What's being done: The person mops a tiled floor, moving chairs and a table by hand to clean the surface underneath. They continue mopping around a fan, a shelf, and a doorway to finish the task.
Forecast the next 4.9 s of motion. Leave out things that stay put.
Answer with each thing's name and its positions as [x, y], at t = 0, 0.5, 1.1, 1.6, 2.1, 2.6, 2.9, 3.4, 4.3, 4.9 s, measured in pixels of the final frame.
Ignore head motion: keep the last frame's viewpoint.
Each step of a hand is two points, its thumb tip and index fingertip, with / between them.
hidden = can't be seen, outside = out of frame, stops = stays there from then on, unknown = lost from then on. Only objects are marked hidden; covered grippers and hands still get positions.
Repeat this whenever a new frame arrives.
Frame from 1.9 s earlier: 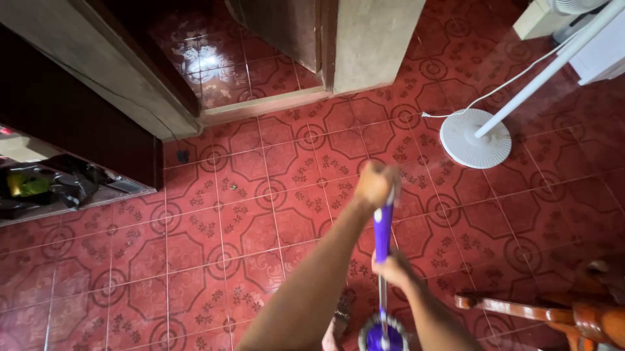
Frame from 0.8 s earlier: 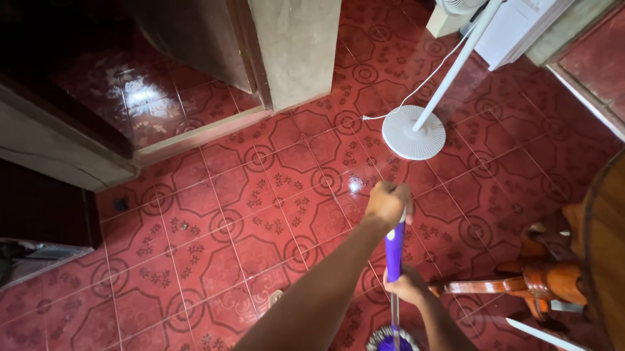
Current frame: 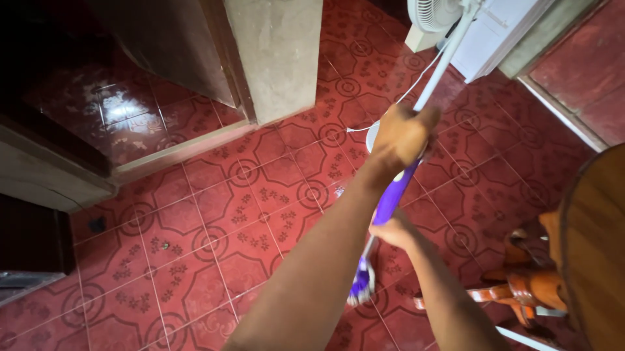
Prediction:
purple spin mop: [379, 226] [394, 309] outside outside outside [427, 338] [302, 285] [283, 203] outside outside
white plastic chair: [527, 339] [527, 339] [527, 339] [527, 339] outside outside [399, 314] [307, 246] [277, 159] [277, 159]
left hand: [438, 108]/[430, 146] [393, 221]/[398, 236] outside/[528, 345] outside outside [489, 288]/[475, 289] [354, 234]/[341, 237] [308, 198]/[304, 201] outside outside
right hand: [369, 225]/[372, 224] [385, 313]/[384, 309] outside/[509, 350] outside outside [458, 325]/[460, 324] [387, 234]/[386, 239] [288, 178]/[295, 180] outside outside

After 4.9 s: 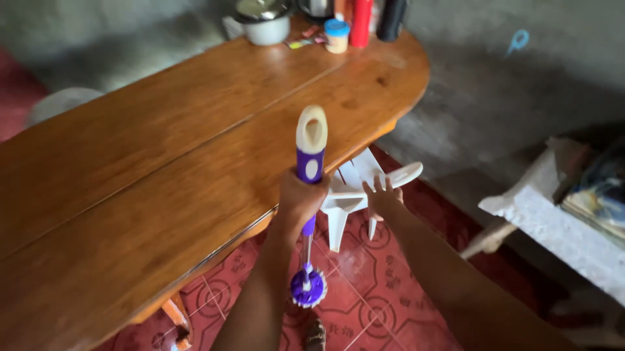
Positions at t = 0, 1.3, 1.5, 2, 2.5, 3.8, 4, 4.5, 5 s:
purple spin mop: [309, 226] outside outside outside [410, 315] [328, 299] [305, 324] outside [252, 288]
white plastic chair: [359, 190] outside outside outside outside stops
left hand: [328, 175]/[323, 183] outside outside outside [456, 288]/[443, 288] [331, 282]/[318, 275] [292, 316]/[285, 309] outside [235, 308]/[256, 303]
right hand: [374, 213]/[364, 179] outside outside outside [523, 252]/[487, 216] [334, 299]/[315, 283] [304, 340]/[292, 324] outside/[250, 345] [247, 299]/[252, 290]

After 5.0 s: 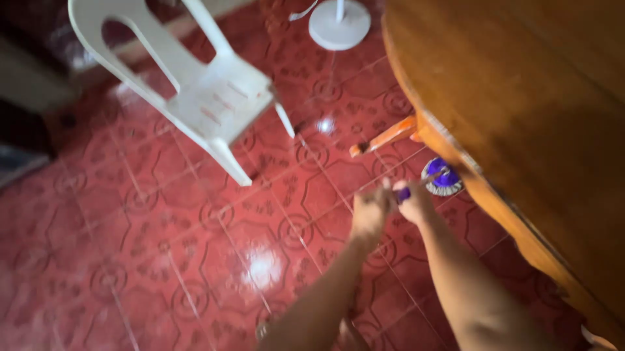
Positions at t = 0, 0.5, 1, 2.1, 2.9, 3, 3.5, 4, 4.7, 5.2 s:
purple spin mop: [403, 194] [343, 163] [353, 154] [284, 167] [343, 153] [320, 138] [393, 223] [311, 129] [319, 149] [381, 202]
left hand: [386, 182]/[392, 206] [297, 135]/[301, 161] [294, 120]/[307, 133] [224, 109]/[217, 110] [309, 120]/[295, 102] [285, 77]/[271, 78] [354, 186]/[361, 200] [268, 31]/[274, 47] [281, 107]/[270, 95] [348, 171]/[341, 166]
right hand: [387, 186]/[396, 190] [334, 165]/[337, 165] [335, 154]/[353, 159] [287, 175]/[293, 170] [342, 159]/[349, 157] [320, 144]/[327, 144] [391, 220]/[395, 222] [310, 136]/[315, 129] [321, 160]/[328, 155] [377, 203]/[386, 205]

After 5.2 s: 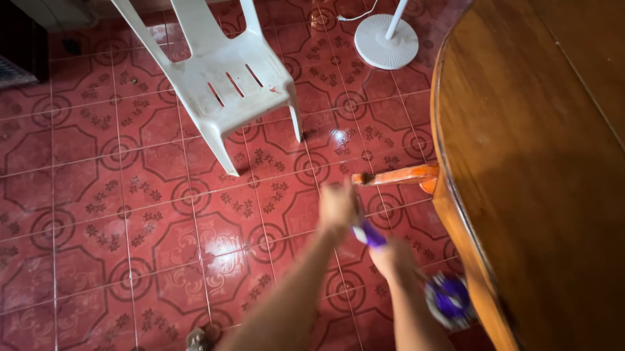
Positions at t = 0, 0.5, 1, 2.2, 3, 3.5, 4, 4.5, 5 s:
purple spin mop: [378, 242] [372, 119] [393, 260] [425, 307] [440, 336] [393, 197] [435, 328] [369, 199] [394, 308]
left hand: [355, 196]/[350, 189] [362, 16]/[362, 36] [369, 200]/[370, 210] [401, 241]/[398, 256] [422, 266]/[424, 286] [379, 74]/[377, 108] [417, 253]/[418, 272] [361, 57]/[349, 87] [378, 239]/[380, 260]
right hand: [372, 239]/[380, 244] [363, 129]/[374, 134] [392, 260]/[398, 257] [420, 301]/[422, 303] [430, 331]/[433, 335] [383, 210]/[395, 209] [419, 319]/[424, 323] [364, 203]/[363, 201] [388, 302]/[391, 305]

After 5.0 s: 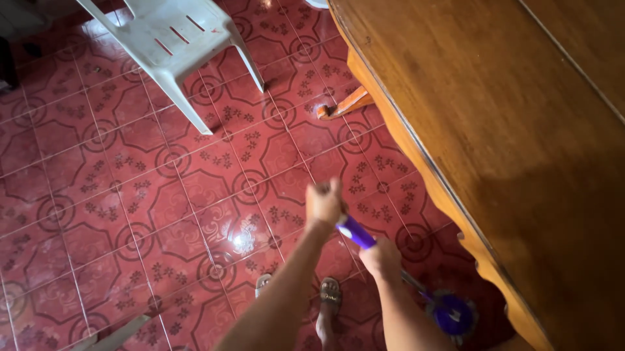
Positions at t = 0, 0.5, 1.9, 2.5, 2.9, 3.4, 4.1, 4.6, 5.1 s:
purple spin mop: [367, 243] [316, 153] [379, 249] [509, 291] outside outside outside outside outside
left hand: [337, 178]/[341, 197] [290, 16]/[287, 56] [381, 169]/[372, 194] outside outside outside outside outside outside
right hand: [366, 242]/[370, 245] [314, 160]/[325, 165] [374, 243]/[382, 248] [462, 262]/[467, 258] outside outside unknown

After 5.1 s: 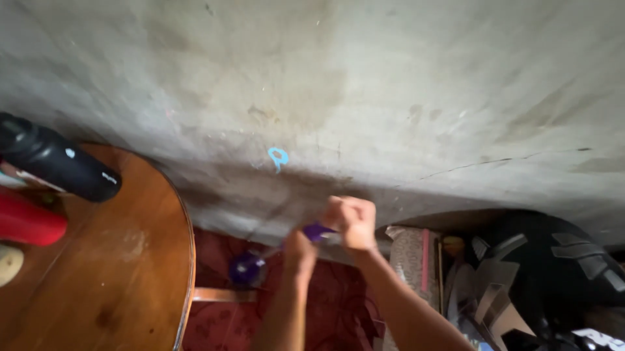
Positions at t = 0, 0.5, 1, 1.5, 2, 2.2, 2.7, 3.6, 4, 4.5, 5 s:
purple spin mop: [305, 237] [283, 261] [291, 245] [313, 240] [238, 261] [226, 237] [253, 229] [250, 218] [279, 197] [207, 206] [231, 203]
left hand: [315, 236]/[314, 227] [314, 253]/[304, 251] [312, 246]/[306, 240] [345, 226]/[338, 222] [263, 265]/[254, 260] [257, 236]/[243, 235] [281, 231]/[273, 232] [280, 214]/[270, 216] [313, 193]/[305, 191] [235, 206]/[232, 209] [269, 197]/[260, 192]
right hand: [341, 205]/[337, 222] [323, 244]/[322, 256] [333, 211]/[330, 224] [363, 187]/[355, 198] [279, 258]/[269, 268] [260, 224]/[257, 239] [290, 226]/[288, 230] [273, 199]/[272, 212] [314, 170]/[307, 186] [233, 199]/[233, 204] [264, 182]/[263, 186]

